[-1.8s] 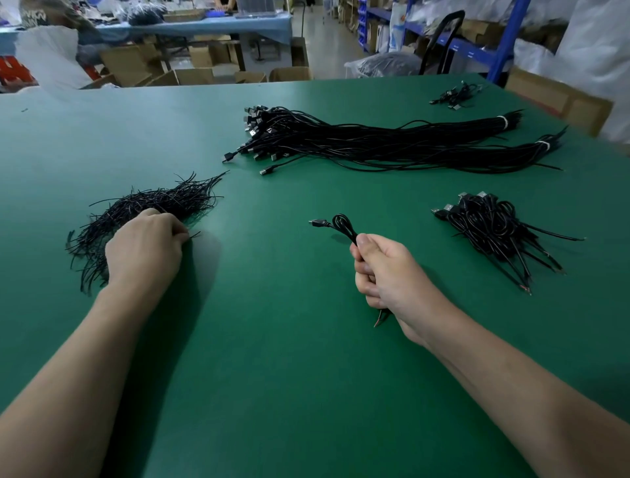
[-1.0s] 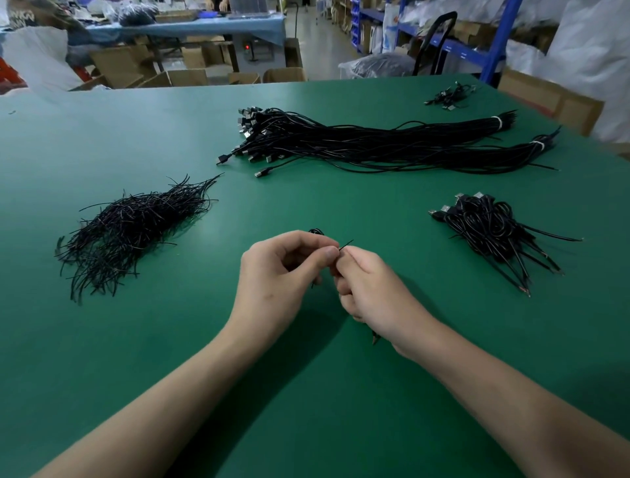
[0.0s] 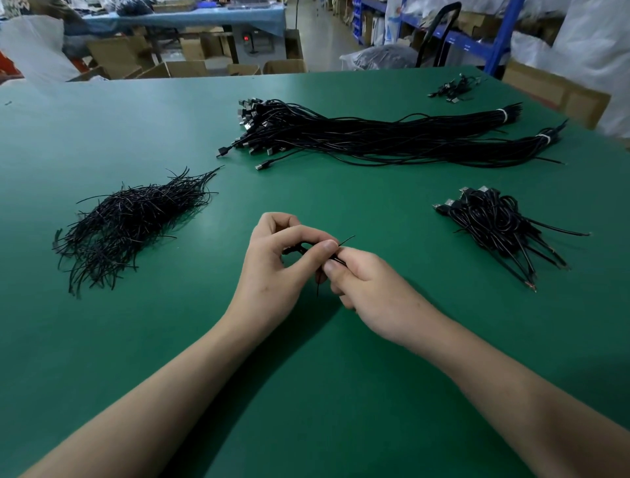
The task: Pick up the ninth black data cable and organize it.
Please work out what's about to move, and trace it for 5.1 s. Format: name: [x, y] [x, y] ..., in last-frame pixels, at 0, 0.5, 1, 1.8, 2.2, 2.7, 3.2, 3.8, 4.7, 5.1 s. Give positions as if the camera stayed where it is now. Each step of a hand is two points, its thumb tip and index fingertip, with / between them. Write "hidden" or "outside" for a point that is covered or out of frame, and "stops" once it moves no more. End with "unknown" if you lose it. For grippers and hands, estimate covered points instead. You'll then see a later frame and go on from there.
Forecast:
black USB data cable: [335, 259] [328, 261] [328, 270] [328, 269] [330, 266] [332, 266] [356, 236] [349, 240] [338, 240] [344, 255]
left hand: [328, 244]/[335, 243] [334, 267]/[339, 245] [332, 279]/[331, 258] [332, 274]/[329, 262] [335, 269]/[332, 263] [342, 258]/[323, 258] [313, 222]/[310, 227] [329, 249]/[341, 248] [335, 256]/[339, 256] [333, 256]/[333, 259]
right hand: [323, 259]/[318, 280] [331, 256]/[324, 277] [332, 267]/[333, 287] [334, 268]/[349, 290] [338, 260]/[353, 285] [331, 261]/[352, 291] [357, 224]/[359, 256] [351, 228]/[350, 260] [345, 235]/[354, 267] [342, 248]/[347, 261]

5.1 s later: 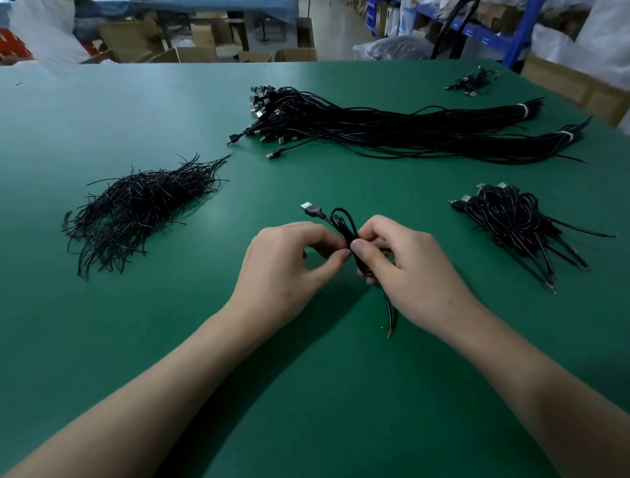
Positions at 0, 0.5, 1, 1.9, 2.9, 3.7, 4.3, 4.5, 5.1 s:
black USB data cable: [356, 248] [357, 251] [345, 243] [356, 247] [354, 246] [352, 250] [346, 257] [346, 252] [346, 245]
left hand: [345, 249]/[345, 251] [340, 234]/[333, 246] [342, 256]/[344, 263] [346, 254]/[340, 251] [335, 244]/[341, 259] [338, 246]/[333, 252] [341, 259]/[335, 271] [339, 257]/[332, 267] [336, 250]/[330, 261]
right hand: [355, 241]/[359, 254] [357, 233]/[351, 255] [346, 237]/[347, 245] [357, 238]/[360, 254] [353, 235]/[350, 248] [353, 238]/[356, 247] [346, 251]/[355, 258] [348, 246]/[354, 255] [376, 226]/[358, 207]

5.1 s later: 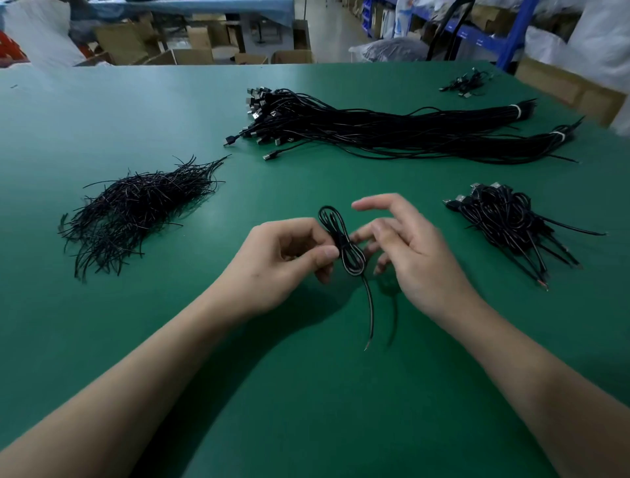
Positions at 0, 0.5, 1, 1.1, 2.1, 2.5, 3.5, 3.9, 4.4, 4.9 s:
black USB data cable: [344, 244] [343, 238] [342, 246] [339, 246] [359, 257] [351, 253] [341, 262] [348, 243] [345, 260] [352, 251]
left hand: [333, 249]/[327, 261] [337, 245]/[334, 256] [324, 238]/[321, 241] [322, 238]/[319, 247] [343, 258]/[339, 263] [340, 258]/[337, 268] [332, 264]/[330, 277] [337, 249]/[334, 255] [334, 267]/[328, 275] [338, 250]/[333, 259]
right hand: [373, 226]/[354, 207] [344, 253]/[340, 255] [347, 237]/[321, 273] [347, 256]/[334, 279] [352, 230]/[359, 214] [352, 250]/[343, 232] [349, 260]/[338, 224] [343, 230]/[359, 248] [353, 262]/[328, 245] [346, 238]/[361, 229]

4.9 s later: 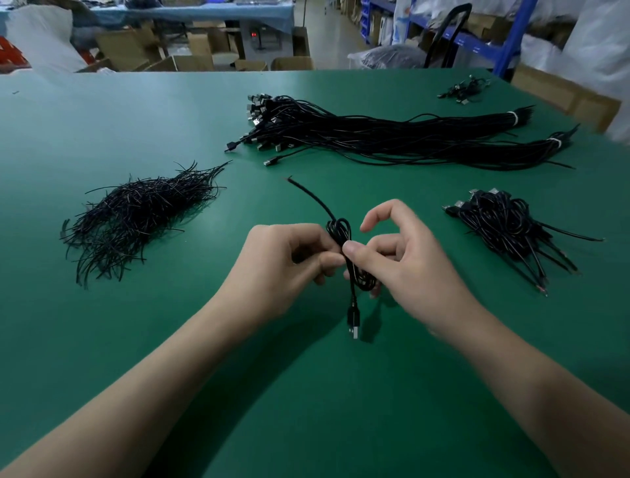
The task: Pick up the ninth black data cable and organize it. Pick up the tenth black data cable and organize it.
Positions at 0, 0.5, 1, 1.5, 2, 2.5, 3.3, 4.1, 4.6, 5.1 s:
black USB data cable: [352, 258] [349, 272] [345, 248] [349, 249] [495, 167] [474, 205] hidden hidden hidden hidden
black twist tie: hidden [342, 270] [342, 259] [343, 248] hidden hidden hidden hidden hidden hidden
black USB data cable: hidden hidden hidden hidden hidden hidden [303, 149] [350, 151] [363, 157] [374, 165]
left hand: [339, 257]/[334, 265] [338, 275]/[330, 284] [337, 254]/[330, 258] [337, 250]/[329, 253] [342, 266]/[343, 252] [338, 263]/[341, 258] [292, 170]/[280, 151] [336, 165]/[331, 173] [349, 195]/[330, 178] [358, 170]/[365, 186]
right hand: [347, 245]/[361, 236] [357, 271]/[328, 239] [346, 247]/[351, 275] [347, 245]/[341, 276] [492, 169]/[511, 201] [468, 209]/[483, 193] [372, 187]/[391, 165] [366, 167]/[385, 150] [402, 161]/[406, 145] [373, 163]/[396, 135]

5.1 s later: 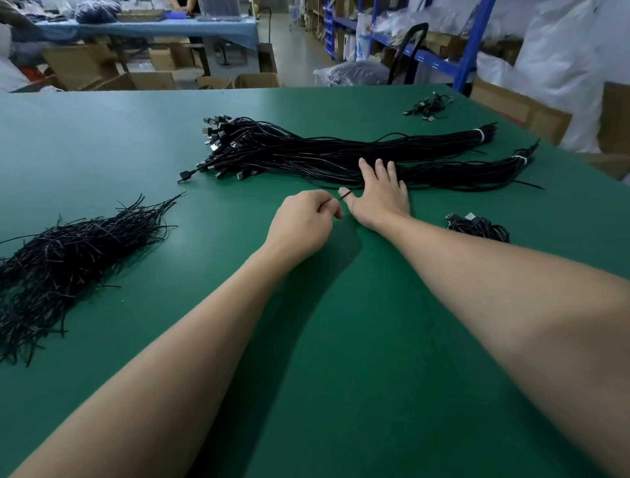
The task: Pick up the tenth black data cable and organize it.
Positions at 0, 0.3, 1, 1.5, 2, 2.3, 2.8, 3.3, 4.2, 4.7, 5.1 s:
black USB data cable: [345, 195] [316, 168] [383, 231] [383, 225] [374, 201] [363, 197] [322, 85] [302, 91] [352, 277] [389, 235] [311, 221]
left hand: [328, 201]/[337, 218] [310, 149]/[327, 169] [311, 226]/[313, 229] [368, 197]/[364, 227] [380, 199]/[374, 230] [360, 203]/[363, 225] [304, 74]/[301, 111] [291, 75]/[290, 128] [276, 243]/[298, 275] outside/[377, 436] [303, 321]/[291, 334]
right hand: [344, 188]/[366, 157] [345, 183]/[361, 166] [358, 179]/[358, 175] [357, 182]/[360, 173] [356, 183]/[359, 175] [357, 183]/[361, 174] [355, 182]/[361, 168] [342, 220]/[347, 194] [344, 318]/[338, 370] [372, 278]/[357, 318] [344, 302]/[299, 331]

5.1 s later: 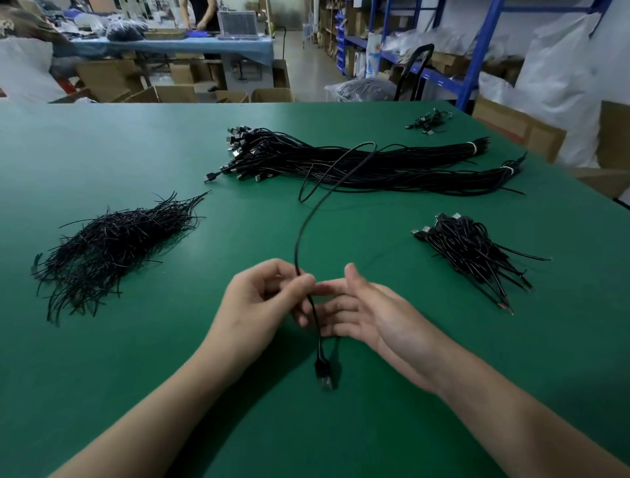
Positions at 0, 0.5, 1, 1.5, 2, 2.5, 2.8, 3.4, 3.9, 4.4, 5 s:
black USB data cable: [320, 204] [268, 230] [281, 235] [243, 263] [353, 295] [331, 293] [335, 310] [370, 287] [347, 321] [371, 280] [328, 291]
left hand: [311, 280]/[302, 292] [298, 266]/[280, 249] [314, 282]/[324, 266] [322, 282]/[319, 287] [346, 306]/[357, 300] [327, 289]/[312, 292] [314, 274]/[313, 277] [353, 312]/[360, 308] [316, 276]/[304, 280] [344, 309]/[347, 321] [312, 278]/[299, 275]
right hand: [343, 267]/[308, 293] [324, 304]/[318, 328] [323, 297]/[320, 335] [323, 296]/[317, 331] [369, 215]/[340, 223] [327, 261]/[325, 290] [320, 285]/[315, 335] [367, 234]/[349, 254] [321, 282]/[321, 335] [373, 230]/[350, 240] [327, 278]/[331, 329]

